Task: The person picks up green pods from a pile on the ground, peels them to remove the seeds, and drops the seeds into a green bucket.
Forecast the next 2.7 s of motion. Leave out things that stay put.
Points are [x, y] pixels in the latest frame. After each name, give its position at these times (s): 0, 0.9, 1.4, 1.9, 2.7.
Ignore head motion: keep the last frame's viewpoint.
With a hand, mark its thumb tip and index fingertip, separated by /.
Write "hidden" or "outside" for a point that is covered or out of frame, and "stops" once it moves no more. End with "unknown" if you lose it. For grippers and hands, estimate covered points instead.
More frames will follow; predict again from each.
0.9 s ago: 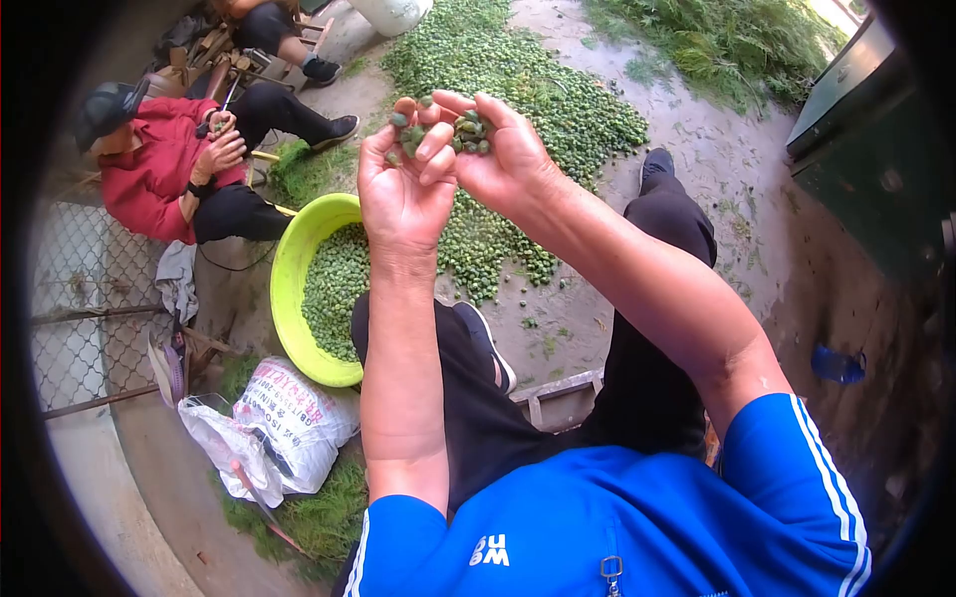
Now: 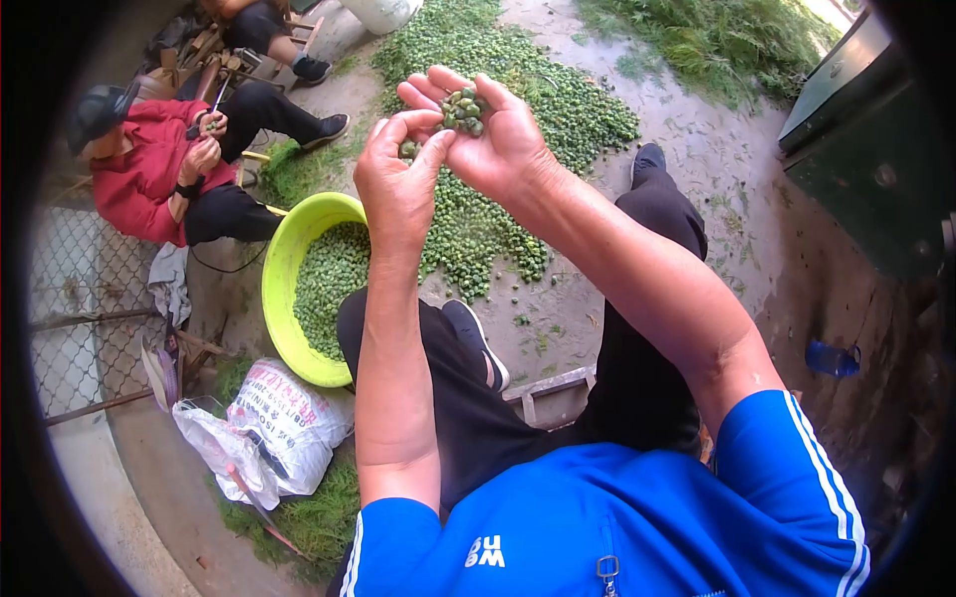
handful of green pods: [463, 112] [462, 115] [447, 130] [449, 139] [445, 156]
small bunch of green pods: [408, 149] [350, 155] hidden hidden hidden
left hand: [450, 136]/[438, 116] [382, 136]/[376, 120] [372, 169]/[369, 138] [468, 160]/[448, 111] [419, 144]/[410, 131]
right hand: [479, 77]/[429, 72] [480, 81]/[427, 79] [467, 88]/[409, 92] [465, 100]/[415, 112] [454, 115]/[409, 130]

